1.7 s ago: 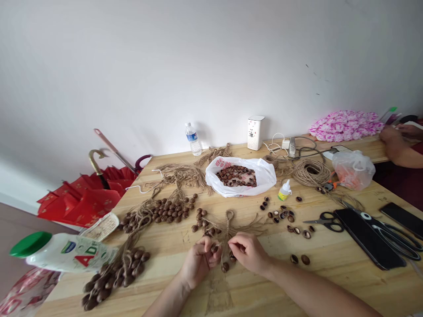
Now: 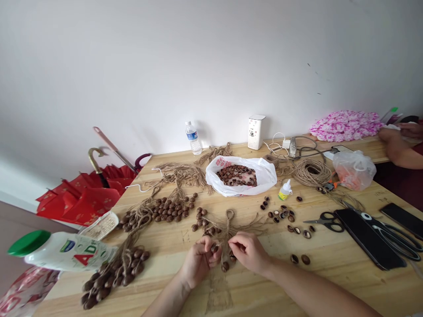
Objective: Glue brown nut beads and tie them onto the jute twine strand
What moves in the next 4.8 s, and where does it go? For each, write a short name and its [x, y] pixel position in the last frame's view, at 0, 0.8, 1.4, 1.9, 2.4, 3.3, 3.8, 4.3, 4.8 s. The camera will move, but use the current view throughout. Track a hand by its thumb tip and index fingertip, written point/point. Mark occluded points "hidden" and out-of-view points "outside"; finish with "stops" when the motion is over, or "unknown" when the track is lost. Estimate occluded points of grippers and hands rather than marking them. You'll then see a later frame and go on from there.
left hand: [213, 252]/[205, 251] [213, 252]/[206, 251] [212, 248]/[205, 248] [211, 249]/[203, 250] [209, 249]/[204, 250] [215, 245]/[211, 247] [215, 240]/[213, 244] stops
right hand: [232, 243]/[229, 249] [232, 243]/[229, 249] [219, 281]/[208, 273] unknown

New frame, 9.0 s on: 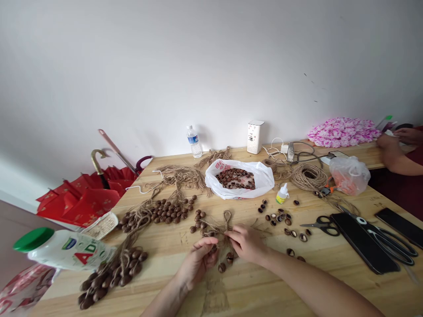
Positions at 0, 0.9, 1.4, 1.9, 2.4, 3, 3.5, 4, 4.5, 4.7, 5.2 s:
left hand: [213, 242]/[215, 241] [212, 241]/[216, 236] [212, 240]/[215, 235] [209, 238]/[210, 227] [205, 235]/[203, 229] [202, 245]/[204, 239] [220, 276]/[220, 256] [219, 262]/[227, 246] [226, 260]/[231, 241] [227, 259]/[230, 245] [227, 258]/[229, 246]
right hand: [232, 238]/[225, 235] [239, 251]/[224, 236] unknown

